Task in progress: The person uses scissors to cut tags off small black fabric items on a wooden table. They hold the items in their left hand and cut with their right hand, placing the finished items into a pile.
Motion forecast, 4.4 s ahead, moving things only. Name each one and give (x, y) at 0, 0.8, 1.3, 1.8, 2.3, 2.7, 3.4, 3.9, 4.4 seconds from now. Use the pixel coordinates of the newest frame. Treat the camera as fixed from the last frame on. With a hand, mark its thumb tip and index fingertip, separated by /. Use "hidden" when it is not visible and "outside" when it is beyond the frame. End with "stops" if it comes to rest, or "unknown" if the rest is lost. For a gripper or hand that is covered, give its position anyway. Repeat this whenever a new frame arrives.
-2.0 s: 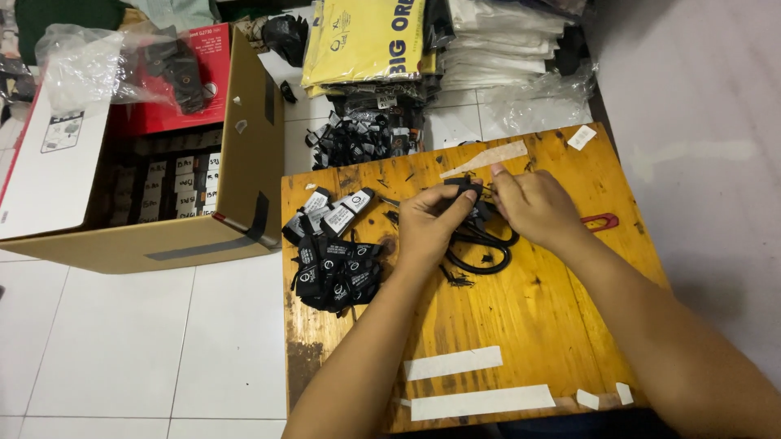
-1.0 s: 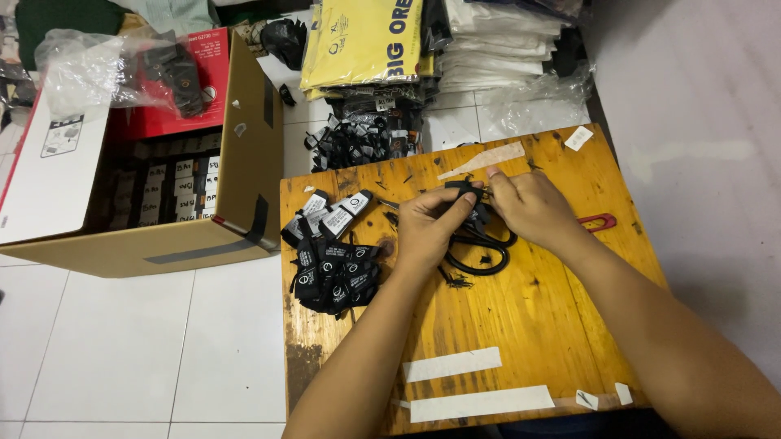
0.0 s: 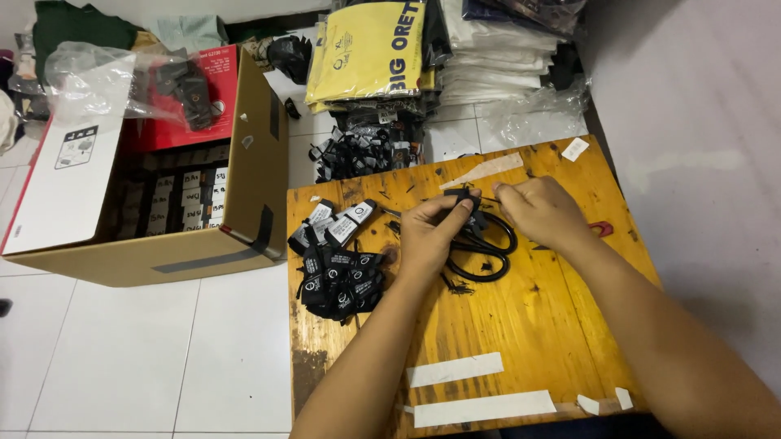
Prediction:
small black thread snips: (494, 200) (491, 201) (492, 196) (517, 192) (506, 190) (505, 188) (508, 194) (499, 201) (490, 208)
left hand: (478, 202)/(477, 197) (476, 201)/(477, 195) (476, 200)/(477, 194) (446, 188)/(469, 187) (458, 202)/(453, 169) (455, 198)/(457, 172) (458, 194)/(464, 189) (475, 203)/(470, 198) (482, 206)/(475, 202)
right hand: (502, 193)/(517, 233) (496, 188)/(522, 230) (502, 185)/(519, 230) (476, 206)/(477, 194) (473, 198)/(479, 192) (475, 202)/(478, 194) (480, 204)/(483, 199) (499, 185)/(495, 210) (498, 195)/(508, 242)

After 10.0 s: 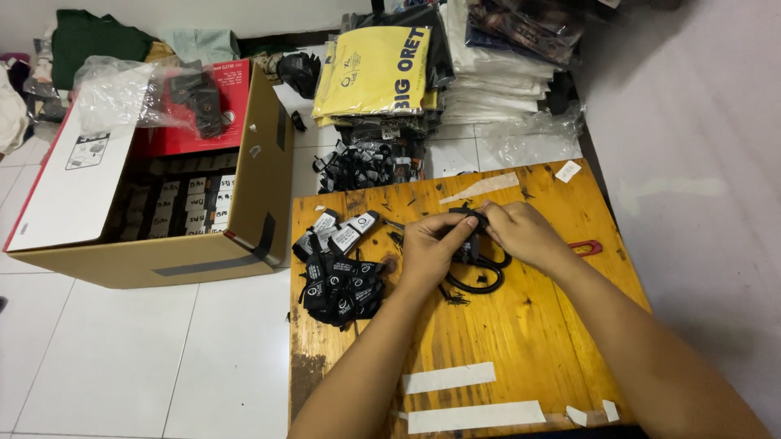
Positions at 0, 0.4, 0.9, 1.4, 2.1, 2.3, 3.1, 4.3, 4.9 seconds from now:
small bundle of black fabric labels: (472, 228) (472, 227) (472, 227) (470, 225) (463, 216) (462, 218) (459, 222) stops
small black thread snips: (483, 219) (483, 219) (483, 219) (514, 197) (503, 233) (506, 208) (505, 211) (483, 219) (483, 222)
left hand: (477, 218)/(475, 214) (477, 219)/(475, 215) (478, 219)/(476, 214) (478, 216)/(477, 210) (461, 214)/(461, 187) (465, 216)/(455, 181) (475, 223)/(469, 201) (475, 218)/(469, 205) (471, 220)/(470, 215)
right hand: (486, 207)/(498, 247) (485, 205)/(498, 246) (484, 205)/(497, 246) (539, 165)/(499, 219) (467, 237)/(471, 242) (469, 219)/(480, 210) (473, 217)/(478, 213) (489, 204)/(495, 244) (489, 206)/(502, 243)

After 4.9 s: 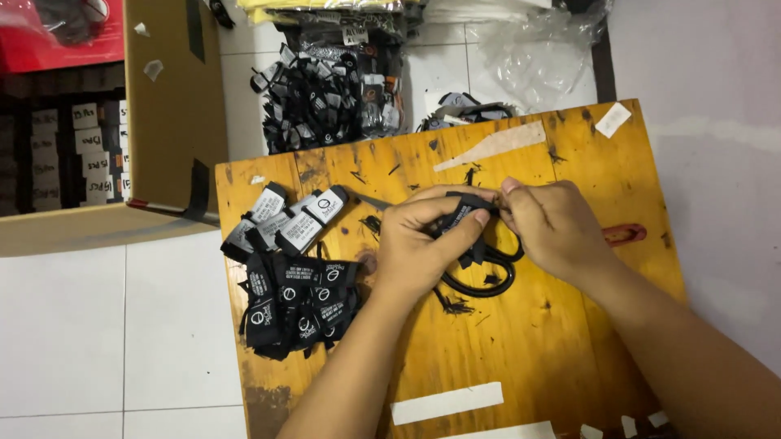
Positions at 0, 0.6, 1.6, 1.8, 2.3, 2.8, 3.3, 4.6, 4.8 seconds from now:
small bundle of black fabric labels: (465, 213) (461, 216) (466, 218) (465, 218) (465, 219) (463, 216) (472, 222) (476, 219) (480, 223)
small black thread snips: (500, 207) (497, 209) (497, 208) (498, 206) (501, 203) (542, 229) (530, 190) (551, 205) (547, 207)
left hand: (490, 216)/(489, 210) (487, 215)/(486, 206) (490, 219)/(490, 213) (492, 221)/(491, 214) (493, 223)/(494, 211) (482, 226)/(485, 187) (490, 228)/(500, 186) (504, 235)/(481, 208) (498, 223)/(492, 214)
right hand: (512, 183)/(527, 239) (510, 183)/(525, 242) (507, 184)/(521, 242) (507, 183)/(521, 244) (512, 174)/(515, 237) (493, 224)/(489, 219) (483, 216)/(498, 201) (499, 215)/(504, 206) (497, 213)/(503, 201)

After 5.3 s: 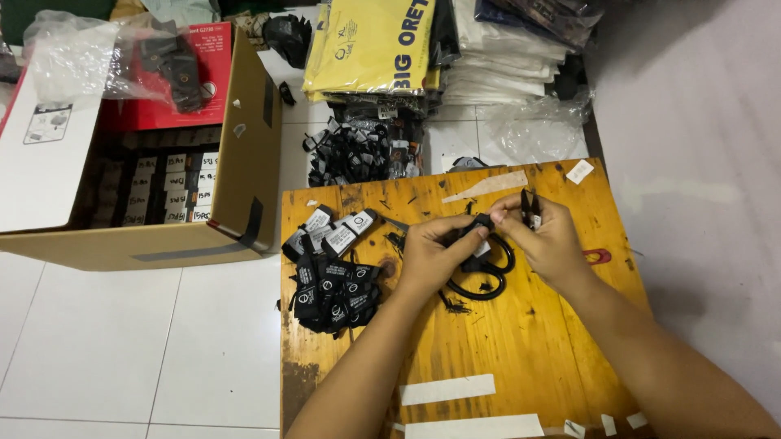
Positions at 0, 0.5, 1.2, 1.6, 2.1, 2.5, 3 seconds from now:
small black thread snips: (531, 210) (528, 214) (530, 203) (543, 190) (502, 223) (494, 222) (492, 220)
left hand: (487, 230)/(484, 219) (485, 228)/(482, 218) (487, 230)/(486, 221) (485, 227)/(482, 216) (471, 215)/(468, 209) (476, 217)/(474, 212) (476, 218)/(475, 214)
right hand: (490, 211)/(489, 205) (492, 227)/(492, 218) (507, 222)/(501, 221) (518, 207)/(512, 203) (508, 196)/(502, 249) (500, 200)/(505, 254) (501, 199)/(511, 255)

